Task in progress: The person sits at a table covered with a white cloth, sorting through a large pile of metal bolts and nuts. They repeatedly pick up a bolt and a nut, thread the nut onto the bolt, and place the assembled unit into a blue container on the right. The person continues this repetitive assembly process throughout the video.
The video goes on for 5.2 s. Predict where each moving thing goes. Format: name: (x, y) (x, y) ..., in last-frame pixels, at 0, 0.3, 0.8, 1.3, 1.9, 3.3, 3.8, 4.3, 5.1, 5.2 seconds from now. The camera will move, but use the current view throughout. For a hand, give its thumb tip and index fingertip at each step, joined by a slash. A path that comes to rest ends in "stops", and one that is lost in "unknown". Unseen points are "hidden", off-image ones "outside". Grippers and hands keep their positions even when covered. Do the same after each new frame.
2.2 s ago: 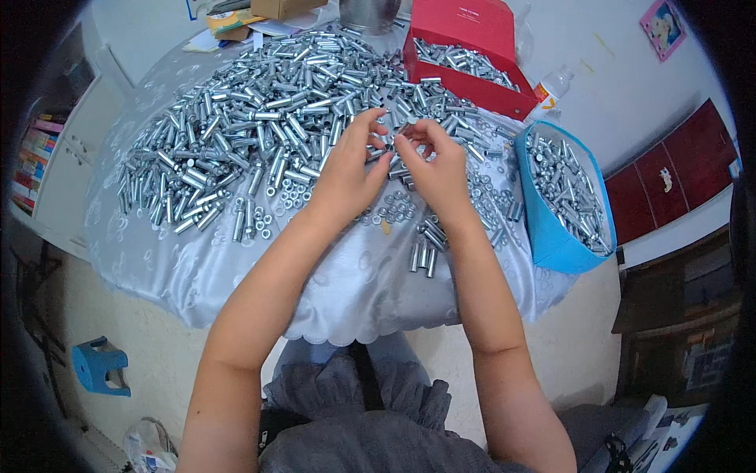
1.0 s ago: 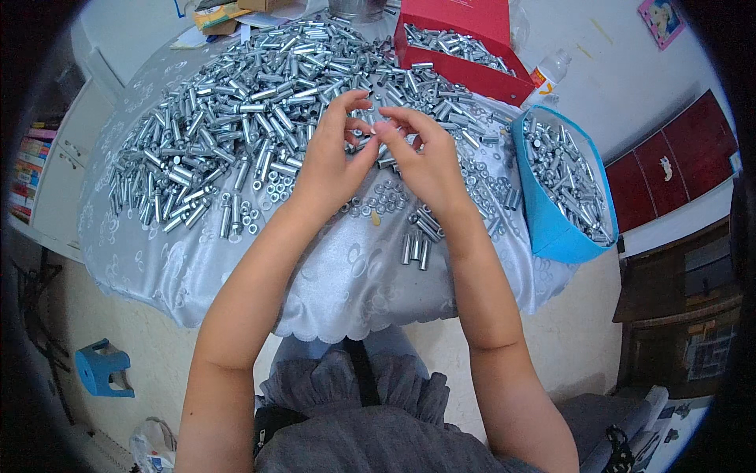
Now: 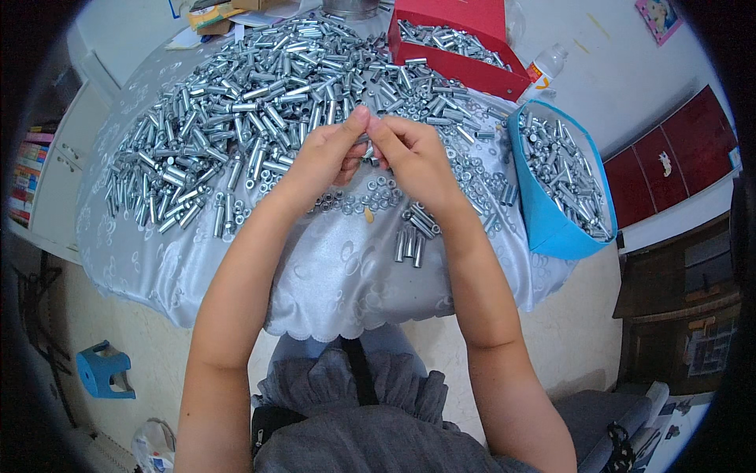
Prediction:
silver sleeve anchor bolt: (365, 128) (367, 132) (289, 107) (288, 109) (301, 115) (338, 140) (347, 137) (340, 129) (326, 123) (325, 124)
small silver washer: hidden hidden hidden hidden (339, 172) (353, 134) (358, 128) hidden hidden hidden
left hand: (360, 107)/(361, 150) (366, 107)/(364, 154) (294, 84)/(284, 123) (291, 94)/(297, 112) (305, 96)/(307, 117) (344, 119)/(342, 143) (354, 112)/(352, 140) (348, 106)/(348, 133) (328, 107)/(330, 129) (329, 107)/(330, 129)
right hand: (369, 124)/(373, 153) (375, 120)/(377, 153) (381, 114)/(386, 136) (342, 182)/(335, 170) (347, 179)/(347, 171) (360, 132)/(359, 125) (358, 131)/(354, 128) (383, 110)/(381, 106) (394, 152)/(410, 133) (388, 155)/(403, 134)

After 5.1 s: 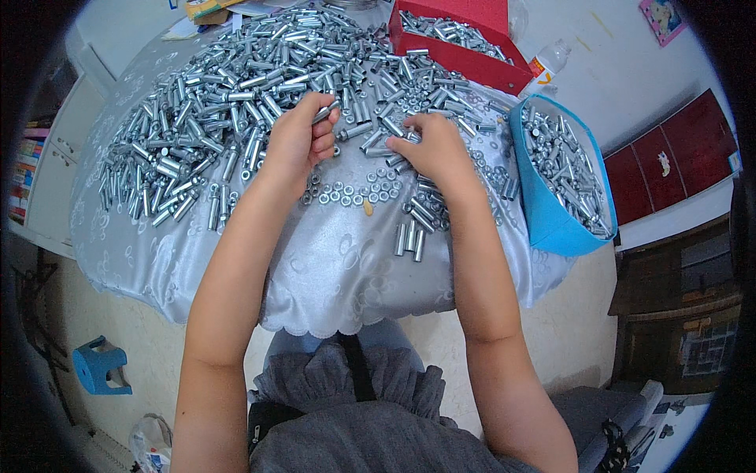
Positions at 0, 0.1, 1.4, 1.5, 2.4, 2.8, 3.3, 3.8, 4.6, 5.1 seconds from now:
silver sleeve anchor bolt: (325, 112) (325, 113) (344, 123) (352, 125) (349, 131) (351, 130) (343, 122) (347, 125) (349, 128) (353, 130)
small silver washer: hidden hidden (379, 114) (373, 119) (364, 123) (361, 123) hidden hidden hidden hidden
silver hex nut: hidden hidden hidden hidden hidden hidden hidden hidden (394, 177) (362, 128)
left hand: (328, 96)/(329, 118) (328, 96)/(330, 119) (349, 107)/(348, 131) (356, 109)/(354, 134) (358, 114)/(357, 134) (361, 109)/(361, 132) (346, 108)/(351, 130) (349, 112)/(350, 133) stops
right hand: (394, 143)/(410, 124) (388, 147)/(403, 125) (381, 118)/(382, 118) (378, 115)/(376, 118) (373, 120)/(367, 119) (365, 125)/(364, 118) (390, 182)/(394, 171) (404, 193)/(402, 174) (398, 186)/(405, 170) (366, 143)/(374, 127)

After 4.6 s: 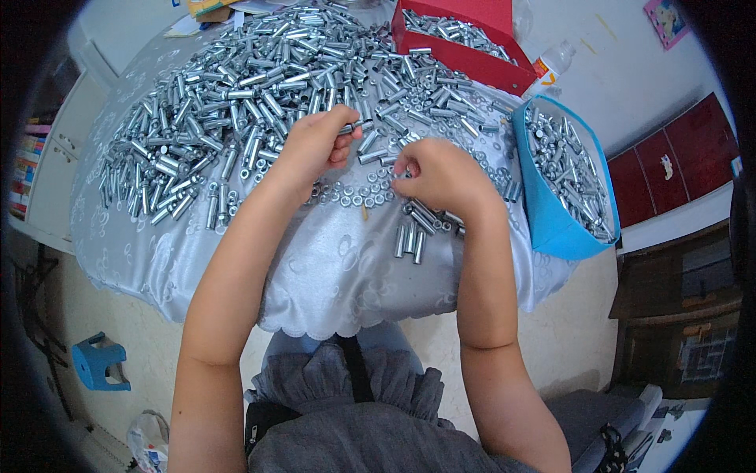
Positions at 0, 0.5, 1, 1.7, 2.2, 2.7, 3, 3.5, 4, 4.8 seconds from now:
silver sleeve anchor bolt: (351, 127) (354, 129) (352, 131) (328, 116) (336, 117) (341, 125) (348, 129) (353, 129) stops
silver hex nut: (396, 177) (364, 127) (363, 126) (388, 161) hidden hidden hidden hidden hidden hidden
silver hex nut: hidden hidden hidden hidden (396, 178) (376, 122) (360, 127) stops
left hand: (355, 113)/(357, 134) (354, 115)/(357, 132) (350, 107)/(345, 139) (329, 95)/(309, 128) (334, 102)/(320, 127) (343, 103)/(331, 129) (349, 111)/(339, 131) (353, 113)/(342, 134) (355, 117)/(354, 137) (353, 116)/(344, 138)
right hand: (400, 186)/(407, 170) (368, 142)/(376, 126) (369, 143)/(371, 123) (393, 169)/(400, 156) (407, 188)/(401, 170) (378, 134)/(380, 118) (365, 137)/(364, 119) (376, 134)/(382, 128) (370, 148)/(377, 138) (365, 146)/(373, 134)

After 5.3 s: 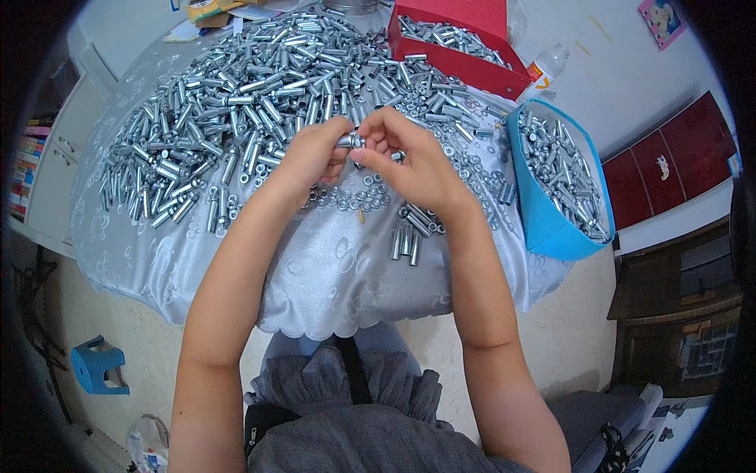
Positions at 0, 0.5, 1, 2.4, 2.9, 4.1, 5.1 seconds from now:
silver threaded bolt: hidden hidden hidden (368, 157) (367, 154) (353, 136) (364, 137)
left hand: (348, 123)/(350, 142) (351, 126)/(351, 150) (353, 112)/(351, 155) (272, 77)/(318, 89) (366, 165)/(362, 146) (363, 143)/(368, 127) (372, 141)/(370, 123)
right hand: (357, 157)/(365, 140) (352, 155)/(354, 153) (363, 125)/(372, 157) (470, 88)/(463, 104) (484, 88)/(476, 102) (447, 125)/(464, 95) (435, 128)/(434, 119)

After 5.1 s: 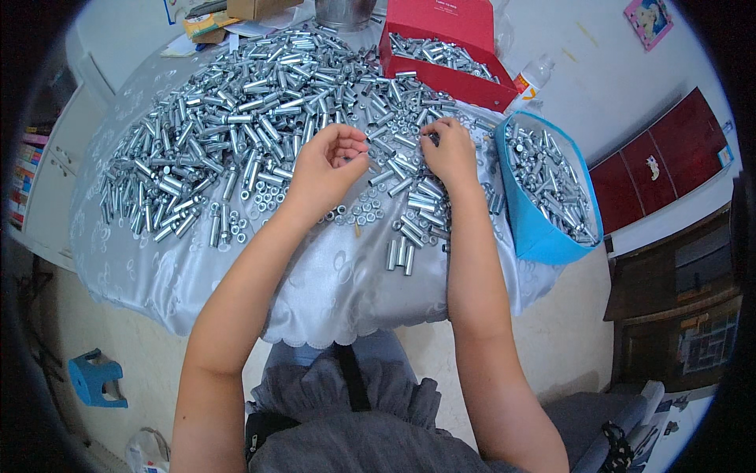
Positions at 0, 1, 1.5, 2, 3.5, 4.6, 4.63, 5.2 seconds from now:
silver threaded bolt: (358, 154) hidden hidden (365, 142) (348, 134) (363, 127) (363, 127) (371, 137)
silver metal sleeve: hidden hidden (391, 126) (380, 133) (360, 148) (394, 127) stops
left hand: (366, 158)/(364, 140) (372, 158)/(363, 135) (375, 167)/(354, 108) (369, 150)/(346, 111) (336, 117)/(337, 104) (343, 123)/(343, 117) (343, 124)/(344, 119) (359, 133)/(361, 144)
right hand: (425, 142)/(424, 133) (422, 123)/(427, 119) (382, 138)/(385, 139) (385, 134)/(380, 132) (358, 165)/(364, 153) (379, 133)/(376, 120) (379, 133)/(376, 120) (379, 140)/(376, 124)

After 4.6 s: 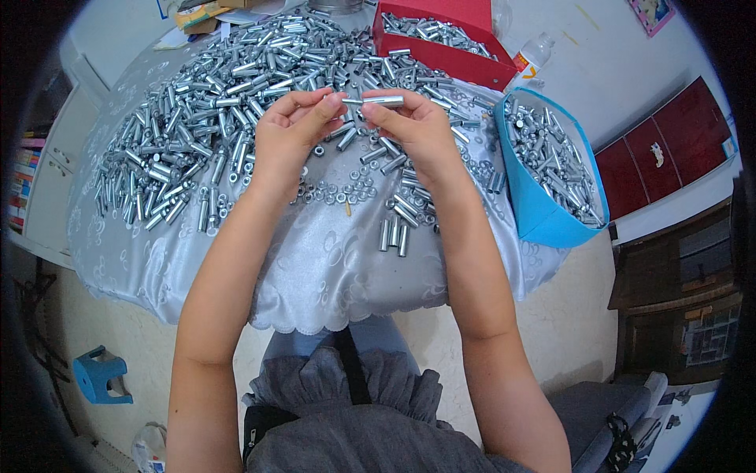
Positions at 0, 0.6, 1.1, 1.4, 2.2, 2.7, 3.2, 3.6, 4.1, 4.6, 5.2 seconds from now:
silver metal sleeve: (384, 102) (386, 99) (370, 109) (351, 105) (340, 124) (315, 113) (310, 108) (314, 110) (338, 123) (334, 127) (340, 129)
small silver washer: hidden hidden hidden hidden hidden hidden hidden (361, 131) (350, 115) (345, 118) hidden
left hand: (331, 100)/(332, 96) (348, 109)/(351, 121) (344, 104)/(348, 123) (333, 97)/(339, 112) (361, 119)/(365, 120) (323, 101)/(331, 109) (308, 88)/(315, 94) (315, 93)/(324, 98) (340, 110)/(343, 124) (336, 115)/(336, 130) (343, 109)/(343, 126)
right hand: (368, 108)/(366, 96) (368, 115)/(365, 99) (358, 118)/(356, 105) (368, 105)/(361, 110) (365, 102)/(363, 137) (410, 80)/(398, 104) (373, 128)/(376, 120) (370, 140)/(371, 127) (354, 115)/(356, 112) (352, 119)/(353, 115) (356, 124)/(353, 117)

